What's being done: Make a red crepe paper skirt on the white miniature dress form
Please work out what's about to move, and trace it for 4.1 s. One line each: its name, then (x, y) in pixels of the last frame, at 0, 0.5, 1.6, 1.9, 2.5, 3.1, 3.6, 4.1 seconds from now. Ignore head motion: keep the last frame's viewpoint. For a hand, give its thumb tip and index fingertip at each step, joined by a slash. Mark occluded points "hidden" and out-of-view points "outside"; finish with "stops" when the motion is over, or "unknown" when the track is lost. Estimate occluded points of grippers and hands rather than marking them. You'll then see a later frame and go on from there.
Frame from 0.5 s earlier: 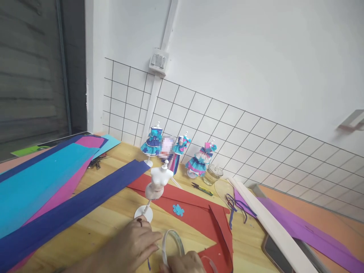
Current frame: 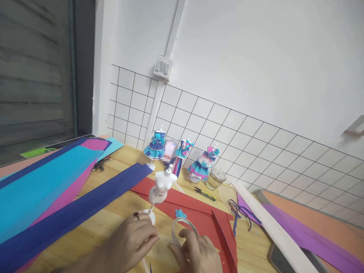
white miniature dress form: (160, 190) (160, 190) (160, 190) (160, 190) (160, 190) (159, 196) (160, 203) (159, 205)
roll of white tape: (185, 236) hidden (175, 211) (175, 210) (170, 216) (171, 222) (170, 239) (170, 242)
left hand: (154, 230)/(151, 245) (148, 209)/(146, 218) (151, 204)/(151, 208) (151, 203)/(150, 207) (152, 202)/(150, 207) (152, 206)/(147, 212) (151, 213)/(143, 215) (150, 216)/(140, 216)
right hand: (173, 242)/(179, 238) (168, 212)/(170, 220) (164, 205)/(172, 214) (165, 204)/(172, 213) (165, 204)/(172, 214) (163, 208)/(171, 216) (163, 219)/(151, 222) (164, 220)/(152, 224)

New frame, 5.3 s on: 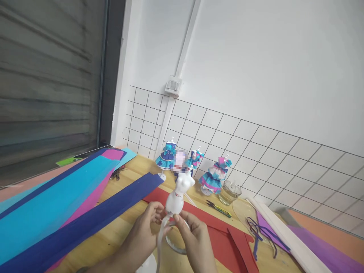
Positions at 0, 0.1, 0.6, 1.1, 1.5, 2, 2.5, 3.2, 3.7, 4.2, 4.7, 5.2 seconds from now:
left hand: (170, 223)/(165, 213) (169, 221)/(165, 212) (168, 219)/(167, 209) (161, 215)/(166, 205) (164, 213)/(166, 201) (168, 214)/(166, 204) (169, 219)/(167, 214) (170, 219)/(168, 218) (170, 222)/(169, 220) (170, 219)/(168, 217) (170, 221)/(168, 221) (166, 217)/(168, 225)
right hand: (175, 214)/(168, 211) (172, 215)/(167, 209) (172, 217)/(165, 208) (169, 217)/(163, 208) (169, 219)/(164, 217) (168, 223)/(164, 232) (171, 218)/(166, 229) (171, 215)/(168, 226) (172, 218)/(169, 230) (172, 220)/(162, 220) (171, 220)/(165, 219) (171, 222)/(171, 238)

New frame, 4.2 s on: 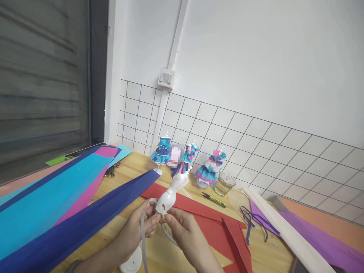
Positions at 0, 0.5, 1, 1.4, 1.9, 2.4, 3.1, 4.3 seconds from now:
left hand: (164, 213)/(162, 210) (163, 215)/(162, 214) (160, 210)/(161, 218) (151, 198)/(152, 213) (162, 224)/(161, 213) (159, 211)/(161, 203) (161, 209)/(161, 200) (161, 207)/(160, 202)
right hand: (165, 213)/(155, 214) (164, 213)/(159, 213) (163, 215)/(164, 230) (166, 210)/(165, 220) (168, 207)/(165, 216) (166, 208)/(160, 209) (166, 209)/(159, 206) (167, 209)/(159, 209)

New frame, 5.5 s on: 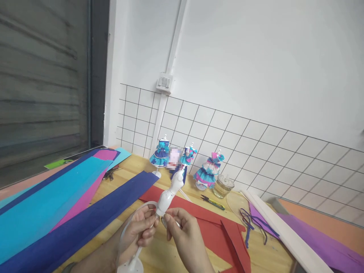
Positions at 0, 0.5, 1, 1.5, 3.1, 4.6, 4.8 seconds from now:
white miniature dress form: (166, 199) (161, 200) (162, 205) (163, 211) (177, 197) (157, 201) (153, 200)
roll of white tape: hidden hidden (171, 233) (170, 237) (180, 224) (157, 225) (153, 229)
left hand: (159, 214)/(158, 210) (156, 217)/(157, 215) (157, 222)/(156, 222) (157, 225)/(157, 230) (161, 266)/(177, 256) (155, 209)/(157, 198) (154, 211)/(154, 201)
right hand: (166, 212)/(164, 217) (166, 214)/(164, 224) (164, 213)/(165, 225) (165, 221)/(158, 220) (176, 203)/(174, 209) (156, 228)/(155, 237) (154, 235)/(153, 242)

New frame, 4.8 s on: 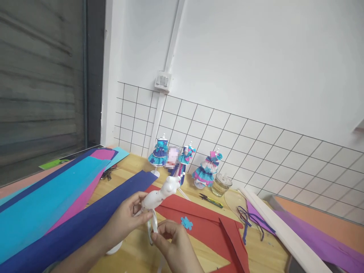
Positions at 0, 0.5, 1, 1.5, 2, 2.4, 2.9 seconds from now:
white miniature dress form: (152, 199) (149, 198) (150, 199) (153, 206) (154, 207) (153, 210) (152, 213)
roll of white tape: (152, 228) (144, 230) (146, 234) (152, 241) (151, 243) (147, 248) (148, 251)
yellow and black thread snips: (212, 200) (212, 200) (212, 200) (213, 200) (211, 195) (177, 227) (164, 230)
left hand: (154, 211)/(153, 200) (153, 211)/(152, 198) (154, 211)/(154, 196) (158, 218)/(159, 203) (155, 222)/(158, 204) (156, 229)/(159, 209) (157, 233)/(160, 209)
right hand: (153, 234)/(153, 241) (164, 234)/(159, 236) (205, 265)/(201, 266) (214, 204)/(214, 203) (210, 195)/(209, 196) (179, 227)/(182, 233) (167, 229)/(178, 241)

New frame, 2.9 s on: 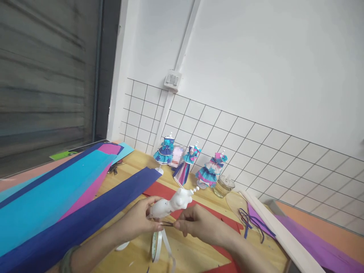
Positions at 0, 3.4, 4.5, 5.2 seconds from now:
white miniature dress form: (160, 209) (171, 193) (176, 201) (176, 201)
roll of white tape: (156, 244) hidden hidden outside
yellow and black thread snips: (175, 224) outside outside outside
red crepe paper strip with blue edge: (230, 268) (230, 268) (247, 256) outside
left hand: (165, 227)/(167, 205) (175, 207)/(178, 215) unknown
right hand: (175, 224)/(185, 236) outside (292, 249)/(290, 244) outside

